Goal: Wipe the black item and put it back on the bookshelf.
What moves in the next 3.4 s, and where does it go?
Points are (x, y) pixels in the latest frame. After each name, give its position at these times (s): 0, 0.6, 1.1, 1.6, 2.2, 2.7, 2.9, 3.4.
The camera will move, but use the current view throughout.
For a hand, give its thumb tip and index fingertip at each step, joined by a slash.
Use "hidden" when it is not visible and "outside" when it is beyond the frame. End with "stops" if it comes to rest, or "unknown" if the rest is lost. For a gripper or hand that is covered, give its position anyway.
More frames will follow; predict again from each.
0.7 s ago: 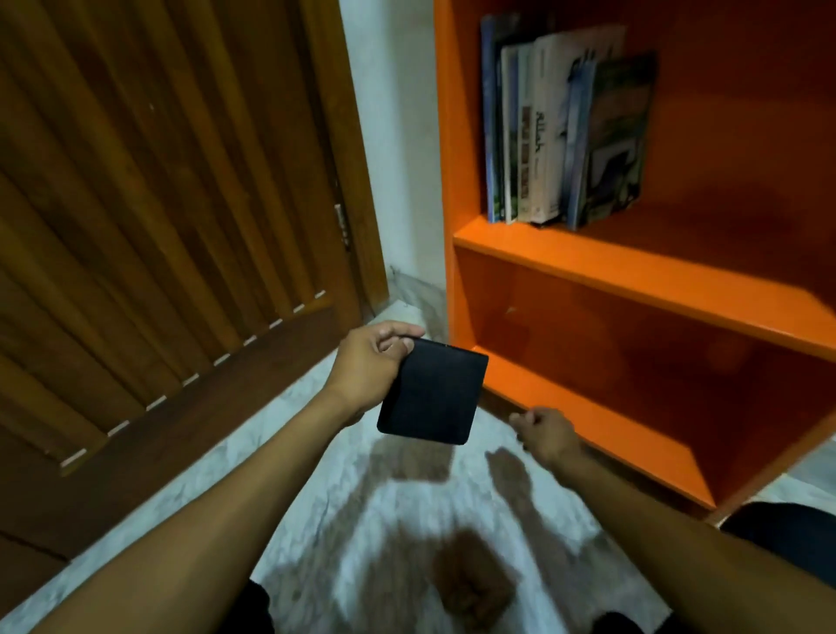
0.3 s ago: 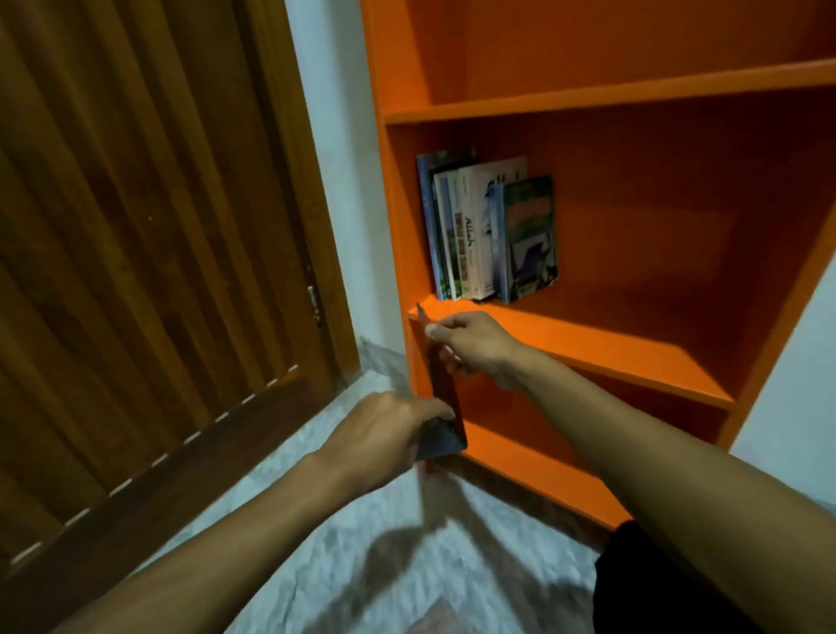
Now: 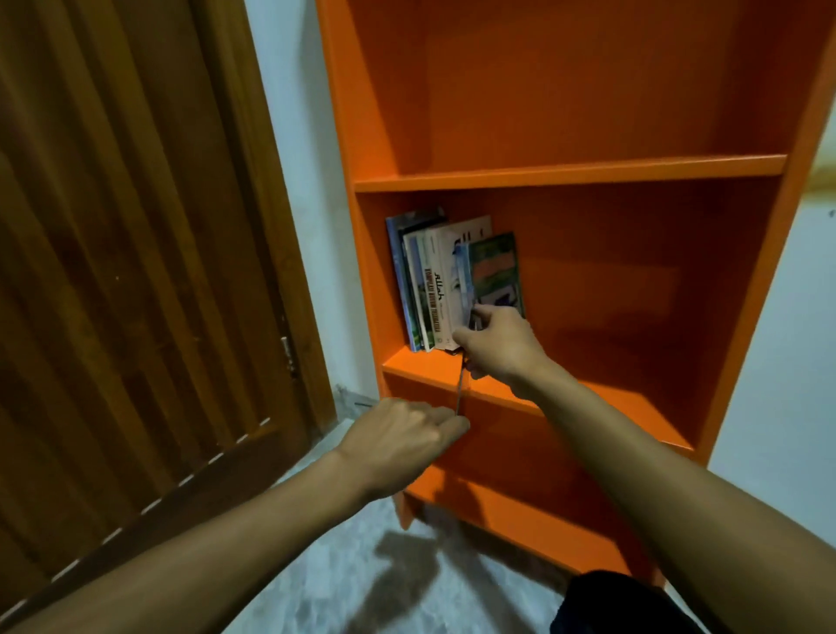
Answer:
black L-shaped bookend: (464, 376) (543, 347) (544, 340) (533, 341) (524, 332) (504, 317) (489, 310) (482, 314)
bunch of books: (452, 277) (452, 277) (452, 277) (466, 277) (457, 275) (447, 273) (445, 271) (434, 271)
left hand: (428, 433)/(451, 428) (434, 346)/(405, 304) (466, 313)/(402, 293) (494, 299)/(432, 282) (493, 275)/(415, 264) (483, 281)/(415, 264) (474, 275)/(409, 255) (436, 313)/(421, 268)
right hand: (458, 329)/(461, 327) (555, 311)/(560, 288) (554, 326)/(561, 309) (527, 331)/(552, 306) (517, 341)/(534, 339) (490, 336)/(507, 325) (484, 333)/(489, 324) (478, 341)/(486, 332)

